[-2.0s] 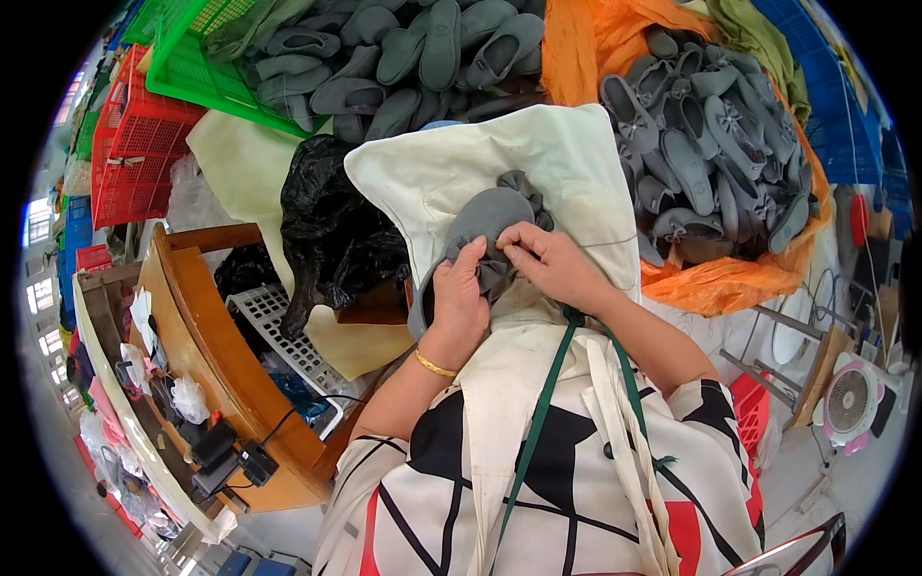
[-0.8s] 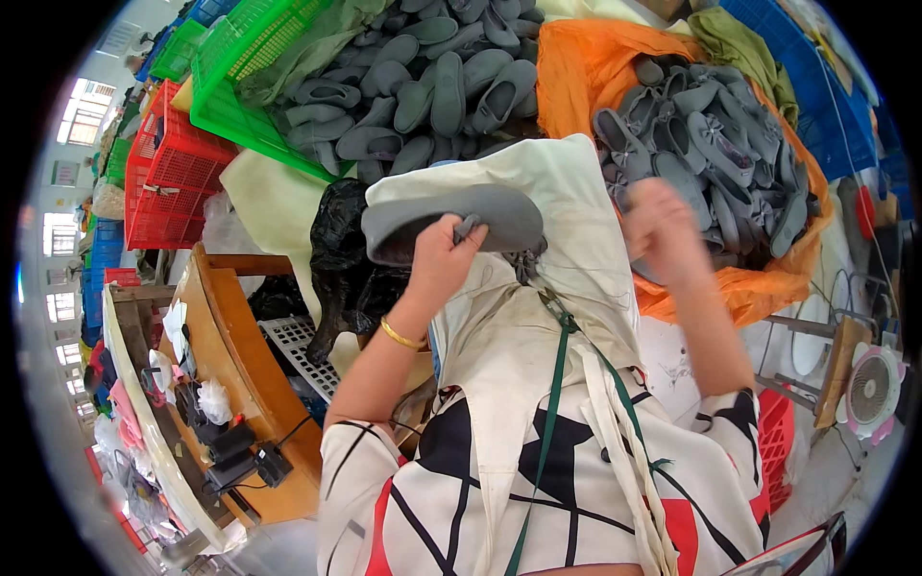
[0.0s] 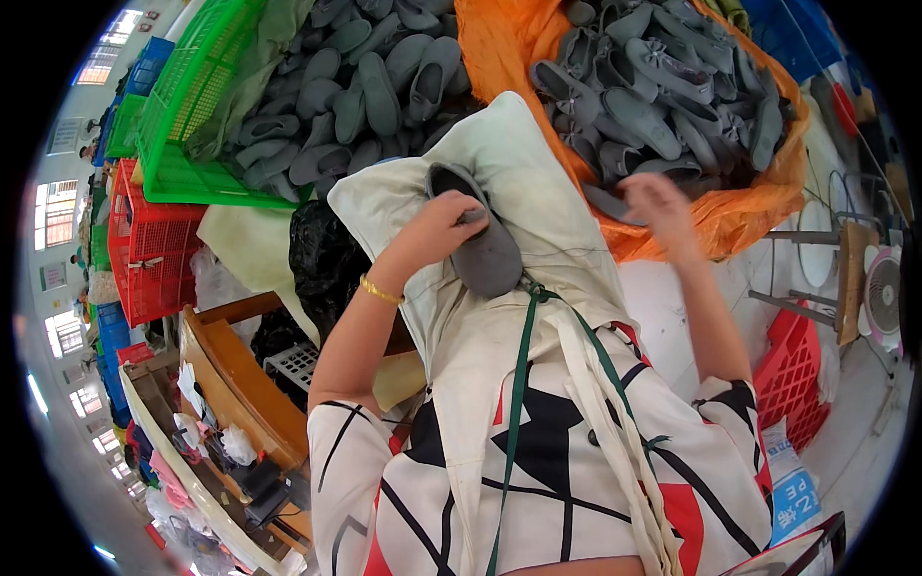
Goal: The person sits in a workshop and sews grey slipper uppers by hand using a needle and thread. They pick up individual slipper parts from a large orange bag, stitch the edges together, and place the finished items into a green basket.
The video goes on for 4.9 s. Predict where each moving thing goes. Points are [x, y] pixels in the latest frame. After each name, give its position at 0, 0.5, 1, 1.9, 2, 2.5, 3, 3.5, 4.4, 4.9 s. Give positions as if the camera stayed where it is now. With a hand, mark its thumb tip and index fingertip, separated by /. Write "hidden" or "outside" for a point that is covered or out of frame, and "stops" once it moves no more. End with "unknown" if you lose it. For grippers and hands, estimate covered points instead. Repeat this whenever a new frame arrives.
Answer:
sewing needle with thread: [551, 206] [547, 233] [506, 250] hidden hidden hidden hidden hidden [492, 245] [484, 246]
left hand: [482, 224]/[477, 215] [468, 221]/[476, 239] [449, 213]/[469, 238] [494, 239]/[484, 231] [493, 237]/[482, 228] [495, 237]/[489, 223] [496, 235]/[494, 222] [494, 243]/[491, 229] [470, 242]/[482, 247] [468, 242]/[476, 244]
right hand: [638, 195]/[633, 188] [545, 243]/[553, 240] [512, 255]/[519, 251] [584, 226]/[589, 229] [585, 228]/[590, 232] [585, 231]/[592, 234] [574, 217]/[577, 211] [504, 246]/[491, 218] [503, 251]/[500, 252] [503, 256]/[495, 251]

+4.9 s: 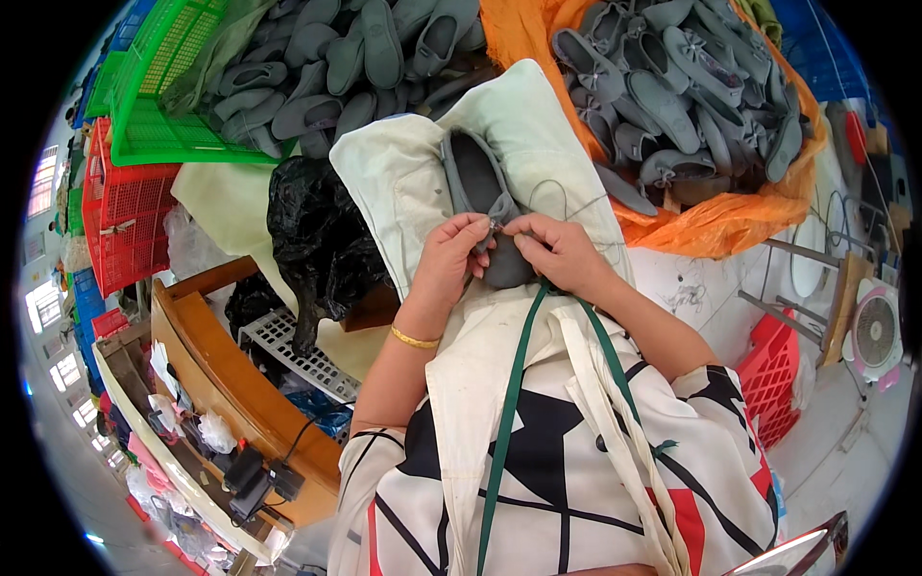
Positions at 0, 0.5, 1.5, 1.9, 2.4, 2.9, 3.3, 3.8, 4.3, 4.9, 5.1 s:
sewing needle with thread: [501, 229] [501, 229] [517, 238] [522, 241] [517, 229] [526, 214] [505, 231] [609, 221] hidden hidden hidden
left hand: [482, 222]/[490, 225] [482, 223]/[490, 226] [506, 237]/[505, 233] [512, 239]/[510, 237] [513, 240]/[511, 235] [511, 242]/[507, 239] [505, 248]/[505, 236] [512, 262]/[512, 252] [509, 256]/[506, 246] [499, 251]/[496, 242] [486, 253]/[486, 243]
right hand: [522, 243]/[513, 236] [521, 243]/[511, 237] [524, 245]/[520, 246] [525, 242]/[526, 246] [520, 235]/[521, 214] [530, 227]/[528, 199] [515, 237]/[518, 233] [629, 178]/[620, 194] unknown

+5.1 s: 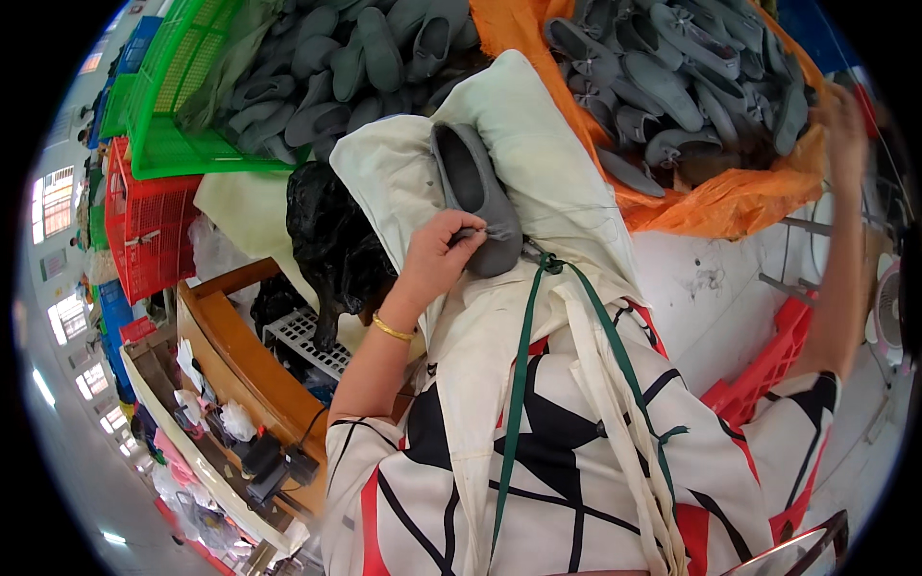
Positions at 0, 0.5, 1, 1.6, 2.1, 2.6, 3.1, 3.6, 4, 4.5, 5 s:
sewing needle with thread: hidden [475, 222] [489, 237] [489, 238] [488, 240] [489, 241] [473, 235] [466, 240] [470, 182] hidden hidden
left hand: [479, 238]/[479, 228] [476, 265]/[476, 253] [475, 266]/[478, 250] [476, 266]/[480, 251] [477, 266]/[480, 252] [477, 268]/[481, 253] [479, 268]/[483, 252] [480, 266]/[481, 249] [476, 258]/[468, 245] [476, 254]/[474, 242] [481, 253]/[476, 243]
right hand: [733, 117]/[732, 106] [482, 223]/[483, 225] [506, 238]/[500, 235] [506, 238]/[499, 236] [497, 240]/[495, 236] [503, 241]/[496, 237] [479, 236]/[480, 226] [474, 239]/[478, 237] [471, 173]/[471, 189] unknown

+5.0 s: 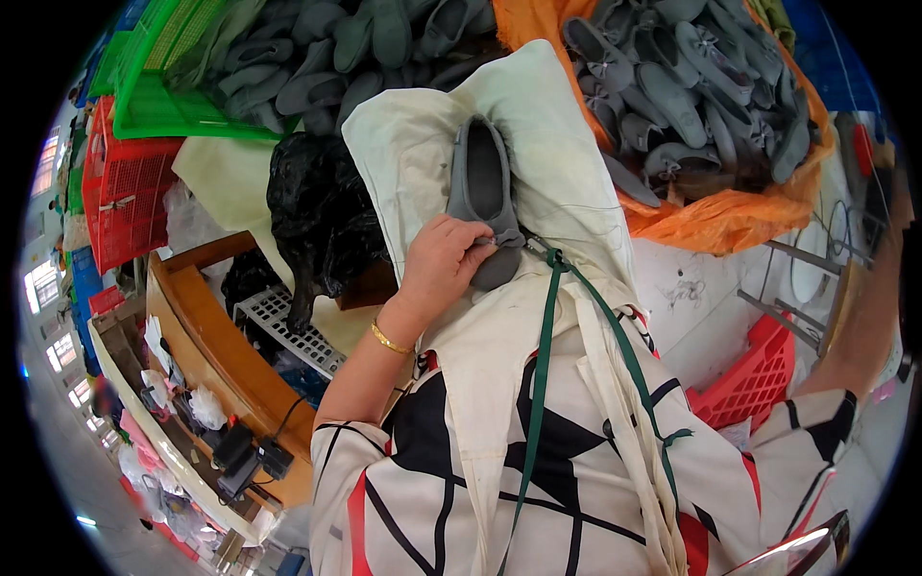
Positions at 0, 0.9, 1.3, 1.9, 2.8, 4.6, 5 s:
sewing needle with thread: hidden [499, 241] [497, 241] [485, 241] [480, 231] hidden [472, 207]

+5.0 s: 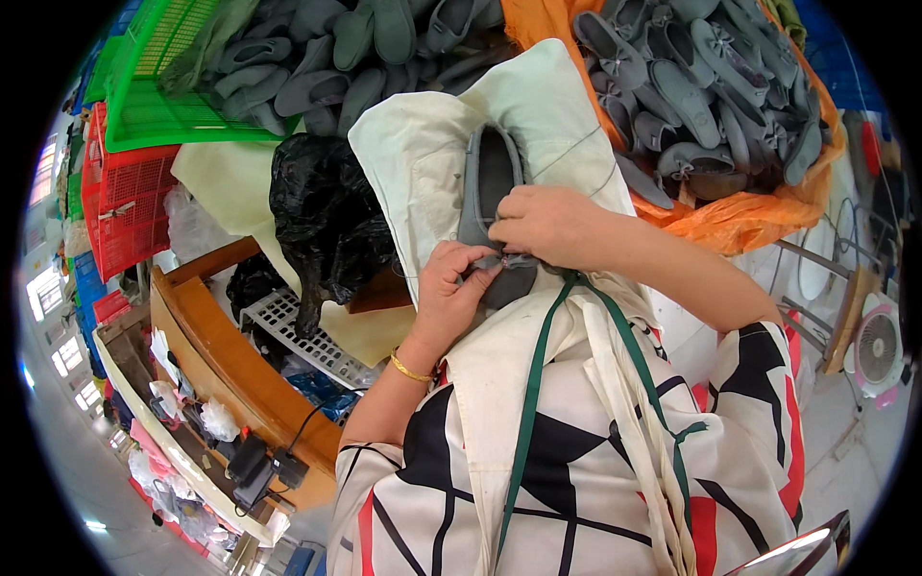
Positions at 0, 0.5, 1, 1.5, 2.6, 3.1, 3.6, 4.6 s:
grey slipper with bow: [494, 215] [493, 214] [501, 221] [492, 212] [357, 178] [436, 212] [436, 223] [441, 216]
sewing needle with thread: [488, 220] [489, 196] [489, 182] [489, 168] [651, 143] [671, 166] [582, 140] [437, 189]
left hand: [494, 269]/[494, 256] [497, 264]/[495, 258] [496, 273]/[487, 260] [457, 252]/[452, 255] [234, 191]/[248, 177] [373, 145]/[381, 155] [395, 145]/[395, 153] [428, 205]/[411, 198]
right hand: [517, 247]/[515, 240] [513, 222]/[519, 216] [490, 212]/[499, 204] [487, 188]/[505, 190] [654, 158]/[652, 161] [667, 178]/[669, 173] [585, 155]/[586, 149] [446, 197]/[440, 179]

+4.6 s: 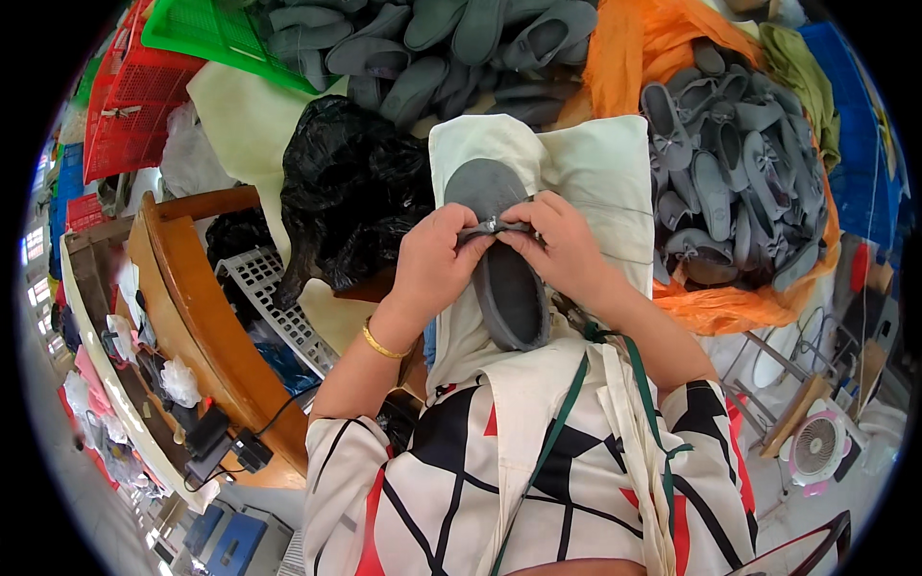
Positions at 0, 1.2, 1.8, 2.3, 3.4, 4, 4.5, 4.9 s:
sewing needle with thread: [503, 228] [558, 195] [616, 224] [614, 314] [501, 231] [497, 222] stops
left hand: [487, 239]/[472, 227] [483, 197]/[483, 223] [484, 195]/[476, 217] [515, 229]/[486, 215] [484, 209]/[475, 212] stops
right hand: [509, 239]/[510, 220] [558, 194]/[574, 204] [621, 209]/[618, 253] [619, 329]/[617, 321] [518, 246]/[508, 243] [508, 235]/[505, 235] [516, 229]/[513, 225] [514, 229]/[511, 223]

